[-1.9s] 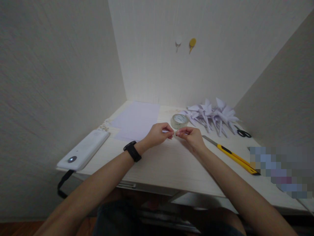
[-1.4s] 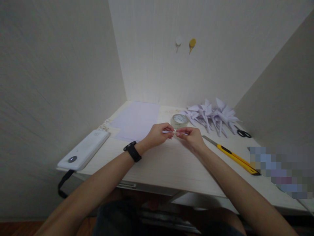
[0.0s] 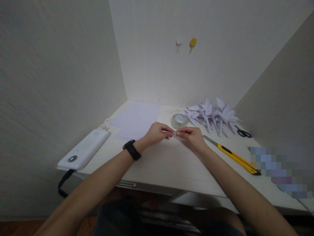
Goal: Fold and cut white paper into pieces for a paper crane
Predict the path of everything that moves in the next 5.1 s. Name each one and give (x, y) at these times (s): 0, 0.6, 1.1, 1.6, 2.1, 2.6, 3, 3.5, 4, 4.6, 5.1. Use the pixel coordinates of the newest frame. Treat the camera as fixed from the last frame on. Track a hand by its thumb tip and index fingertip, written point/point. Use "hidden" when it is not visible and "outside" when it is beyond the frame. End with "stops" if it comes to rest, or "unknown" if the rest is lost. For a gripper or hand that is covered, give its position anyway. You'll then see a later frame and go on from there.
small folded white paper: (175, 132) (175, 129) (176, 130) (175, 134) (172, 140) (172, 139) (172, 139) (173, 135) (172, 138) (174, 134) (178, 128)
left hand: (173, 134)/(174, 132) (172, 131)/(172, 131) (176, 132)/(177, 133) (173, 134)/(174, 135) (169, 140)/(168, 143) (166, 141)/(167, 143) (166, 139)/(167, 142) (167, 135)/(171, 137) (170, 136)/(171, 137) (173, 135)/(173, 138) (178, 131)/(178, 128)
right hand: (176, 133)/(176, 132) (178, 129)/(179, 128) (178, 128)/(178, 128) (176, 133)/(175, 135) (174, 142)/(175, 146) (172, 143)/(174, 144) (173, 141)/(174, 145) (175, 136)/(173, 138) (174, 139)/(175, 139) (175, 135)/(176, 138) (180, 129)/(178, 124)

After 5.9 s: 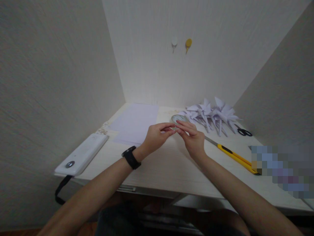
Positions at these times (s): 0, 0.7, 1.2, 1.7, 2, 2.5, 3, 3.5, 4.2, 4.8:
small folded white paper: (175, 128) (175, 131) (174, 133) (173, 136) (173, 135) (173, 135) (173, 140) (174, 141) (173, 139) (173, 137)
left hand: (176, 131)/(176, 126) (174, 133)/(176, 130) (172, 132)/(173, 136) (172, 134)/(171, 141) (170, 134)/(170, 140) (172, 135)/(171, 139) (168, 137)/(172, 139) (173, 144)/(173, 141) (171, 140)/(168, 141) (172, 138)/(169, 140)
right hand: (177, 130)/(175, 126) (178, 131)/(174, 131) (175, 131)/(174, 133) (174, 132)/(176, 140) (174, 132)/(177, 139) (174, 135)/(179, 143) (175, 140)/(178, 142) (177, 144)/(177, 143) (175, 140)/(172, 138) (174, 139)/(173, 137)

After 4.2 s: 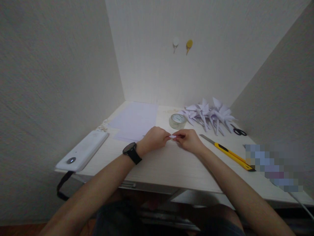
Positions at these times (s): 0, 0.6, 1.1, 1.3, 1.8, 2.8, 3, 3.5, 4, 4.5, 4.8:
right hand: (174, 139)/(172, 137) (174, 137)/(173, 135) (174, 138)/(171, 137) (174, 136)/(173, 138) (172, 136)/(175, 139) (171, 135)/(173, 140) (172, 135)/(175, 139) (175, 137)/(177, 136) (176, 138)/(180, 138) (175, 138)/(175, 139) (175, 140)/(177, 142)

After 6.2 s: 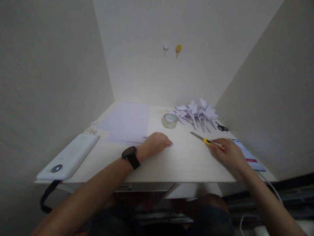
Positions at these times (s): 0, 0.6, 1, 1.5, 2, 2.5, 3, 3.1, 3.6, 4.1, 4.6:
yellow utility knife: (216, 145) (215, 146) (206, 150) (205, 149) (205, 148) stops
right hand: (212, 144)/(211, 142) (209, 147)/(205, 139) (204, 154)/(187, 145) (203, 153)/(186, 144) (205, 151)/(186, 143) (201, 150)/(184, 144) stops

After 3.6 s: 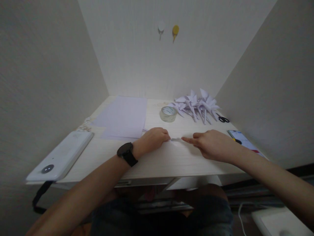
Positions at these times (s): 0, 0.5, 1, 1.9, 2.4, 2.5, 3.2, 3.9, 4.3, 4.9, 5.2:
small folded white paper: (170, 140) (169, 140) (171, 140) (170, 141) (169, 141) (169, 141) (169, 140) (169, 136) (168, 131) (170, 132) (170, 132)
yellow utility knife: (205, 140) (204, 140) (204, 139) (204, 139) (204, 139) (203, 138) (203, 137) (205, 135) (208, 137) (210, 147) (210, 146)
left hand: (166, 139)/(169, 142) (167, 140)/(164, 139) (168, 140)/(165, 140) (168, 140)/(167, 143) (167, 141)/(167, 143) (167, 141)/(167, 143) (166, 140)/(167, 143) (168, 135)/(167, 137) (170, 132)/(168, 135) (173, 134)/(171, 136) (173, 133)/(170, 135)
right hand: (199, 144)/(182, 139) (199, 144)/(181, 139) (200, 143)/(181, 139) (199, 143)/(181, 140) (200, 142)/(180, 139) (201, 142)/(180, 138) (200, 140)/(179, 138) (201, 138)/(181, 133) (206, 141)/(189, 132) (205, 149)/(191, 135) (205, 148)/(191, 136)

